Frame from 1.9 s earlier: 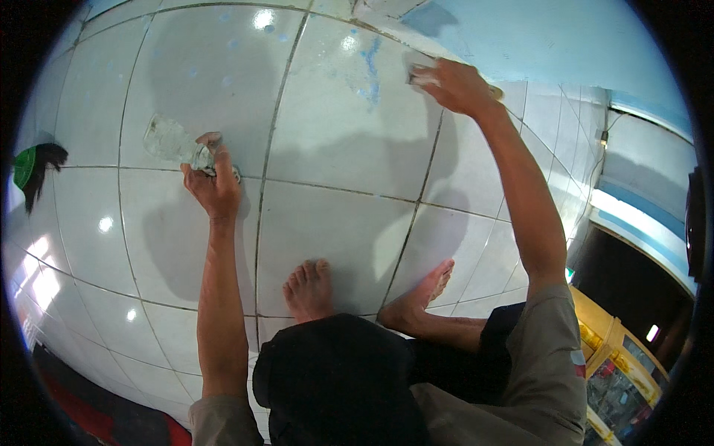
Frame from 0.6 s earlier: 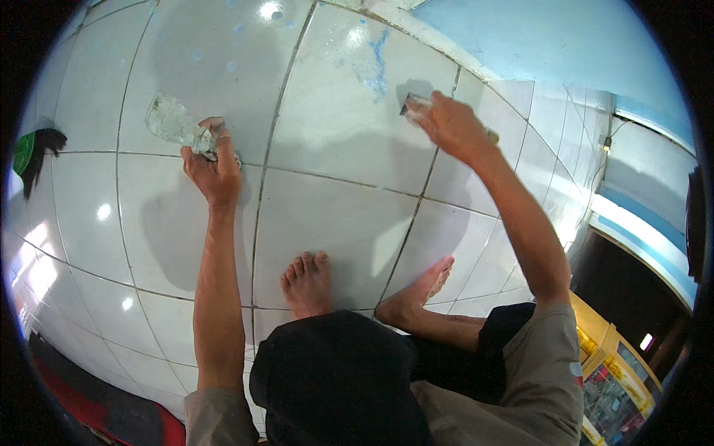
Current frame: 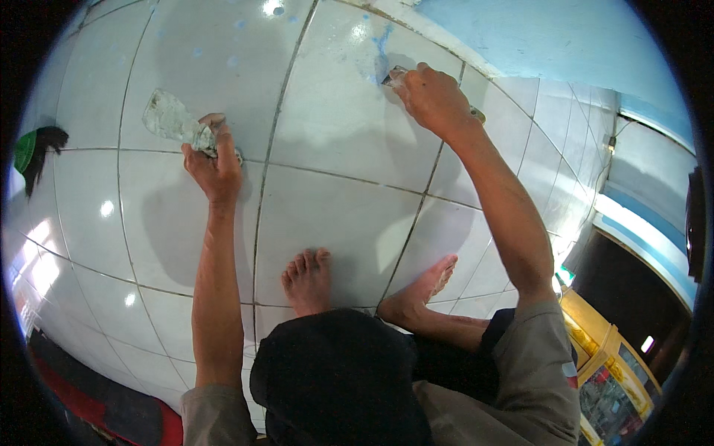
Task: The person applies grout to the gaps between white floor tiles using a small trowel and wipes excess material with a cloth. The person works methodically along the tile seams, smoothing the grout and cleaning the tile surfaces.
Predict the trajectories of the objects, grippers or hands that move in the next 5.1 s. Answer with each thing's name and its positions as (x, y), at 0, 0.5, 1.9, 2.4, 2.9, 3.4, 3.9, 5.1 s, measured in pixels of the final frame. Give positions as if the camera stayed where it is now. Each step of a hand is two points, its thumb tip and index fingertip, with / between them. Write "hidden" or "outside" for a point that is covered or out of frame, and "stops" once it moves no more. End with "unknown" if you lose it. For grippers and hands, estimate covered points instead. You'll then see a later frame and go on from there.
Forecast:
narrow scraper with wooden handle: (433, 95) (435, 107) (419, 96) (408, 131) (415, 134) (405, 98) (418, 82) (407, 75)
right hand: (402, 87)/(397, 76) (401, 102)/(402, 94) (396, 96)/(391, 88) (385, 129)/(378, 120) (391, 128)/(390, 125) (382, 86)/(384, 86) (388, 70)/(394, 68) (365, 73)/(363, 61)

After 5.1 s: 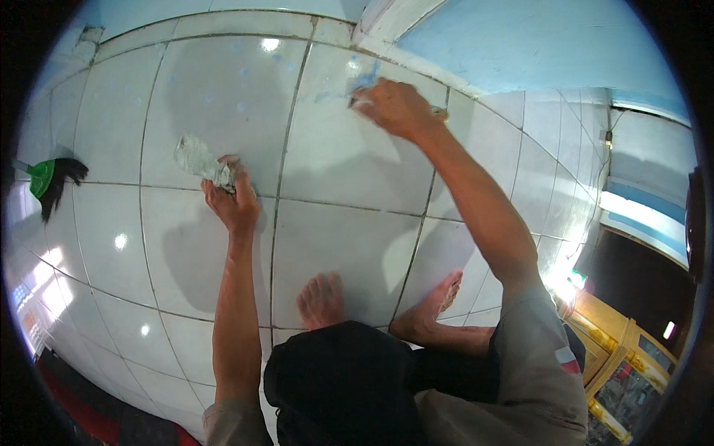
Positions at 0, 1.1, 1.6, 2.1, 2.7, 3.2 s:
narrow scraper with wooden handle: (398, 106) (381, 94) (382, 93) (386, 86) (421, 99) (428, 98)
right hand: (360, 109)/(358, 96) (350, 97)/(350, 91) (348, 95)/(352, 86) (350, 91)/(349, 81) (386, 94)/(388, 84) (391, 88)/(399, 84)

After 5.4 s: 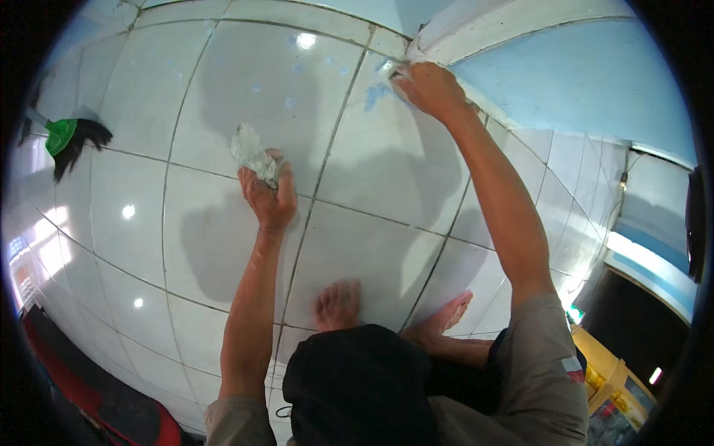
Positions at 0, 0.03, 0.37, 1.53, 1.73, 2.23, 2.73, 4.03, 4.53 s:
narrow scraper with wooden handle: (433, 90) (438, 94) (415, 68) (420, 61) (420, 57) (414, 76) (417, 76) (476, 131) (457, 117)
wide putty-covered scraper: (258, 158) (257, 157) (259, 154) (267, 150) (268, 151) (273, 146) (285, 146) (271, 148) (269, 148)
right hand: (401, 79)/(407, 79) (402, 82)/(408, 81) (379, 67)/(388, 62) (382, 65)/(389, 56) (383, 62)/(386, 53) (381, 67)/(392, 66) (392, 59)/(399, 53) (448, 125)/(446, 112) (422, 112)/(418, 101)

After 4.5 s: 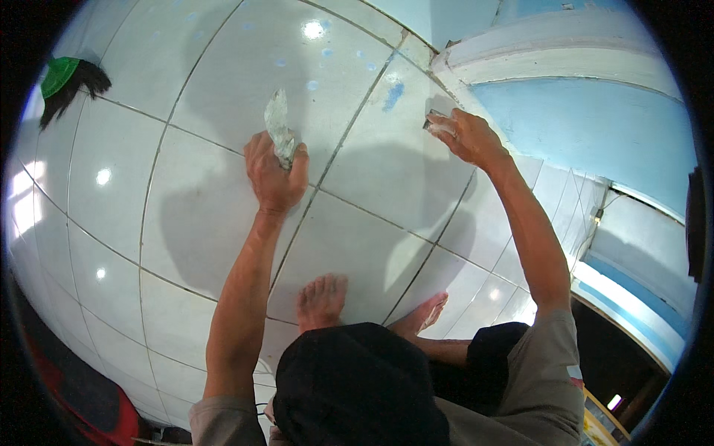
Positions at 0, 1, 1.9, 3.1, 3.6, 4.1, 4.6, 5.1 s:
narrow scraper with wooden handle: (465, 136) (442, 93) (443, 131) (420, 134) (415, 129) (436, 90) (454, 98) (449, 105)
right hand: (433, 125)/(430, 114) (411, 94)/(411, 87) (411, 118)/(412, 114) (385, 117)/(389, 107) (387, 117)/(388, 106) (398, 84)/(396, 72) (416, 87)/(415, 74) (414, 92)/(414, 78)

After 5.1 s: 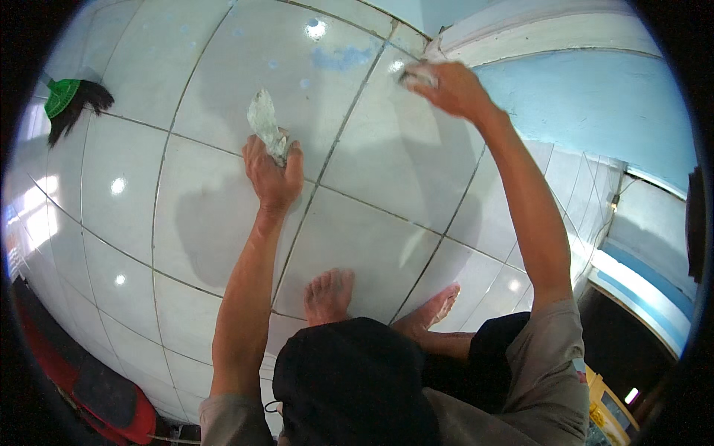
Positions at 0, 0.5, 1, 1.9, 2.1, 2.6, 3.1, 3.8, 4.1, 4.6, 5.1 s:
narrow scraper with wooden handle: (451, 95) (442, 113) (350, 151) (366, 120) (393, 137) (438, 111) (407, 92) (421, 89) (429, 93) (440, 79) (440, 79)
wide putty-covered scraper: (269, 128) (273, 126) (247, 119) (286, 82) (316, 90) (237, 46) outside (203, 14) (204, 15) (213, 9) (217, 8)
left hand: (294, 146)/(288, 136) (298, 144)/(291, 140) (273, 126)/(281, 130) (315, 113)/(310, 122) (326, 113)/(317, 119) (235, 62)/(234, 44) outside (192, 22)/(193, 5) (195, 23)/(191, 9) (195, 24)/(194, 11) (199, 20)/(198, 7)
right hand: (413, 84)/(413, 69) (402, 102)/(400, 86) (316, 142)/(324, 108) (334, 124)/(324, 133) (375, 126)/(364, 136) (426, 88)/(413, 103) (391, 74)/(381, 88) (410, 70)/(396, 84) (409, 67)/(396, 81) (420, 62)/(412, 77) (424, 57)/(416, 73)

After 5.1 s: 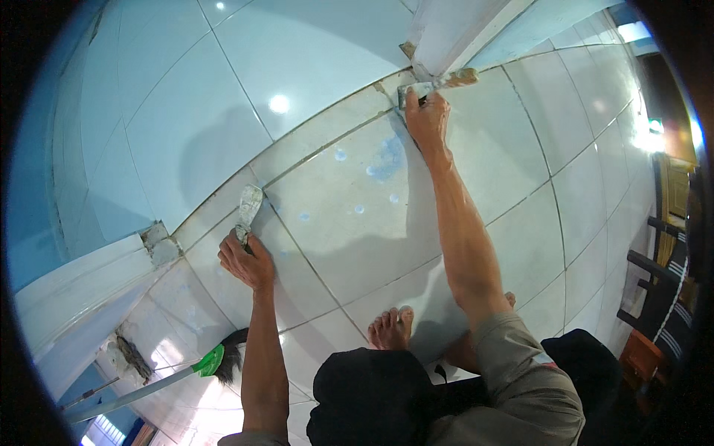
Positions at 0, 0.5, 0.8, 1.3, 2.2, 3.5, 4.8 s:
narrow scraper with wooden handle: (437, 85) (438, 82) (418, 113) (385, 85) (387, 81) (419, 79) (405, 82)
right hand: (411, 84)/(418, 98) (401, 86)/(410, 99) (405, 107)/(403, 96) (393, 100)/(395, 88) (399, 93)/(400, 84) (387, 88)/(399, 103) (378, 90)/(389, 105)

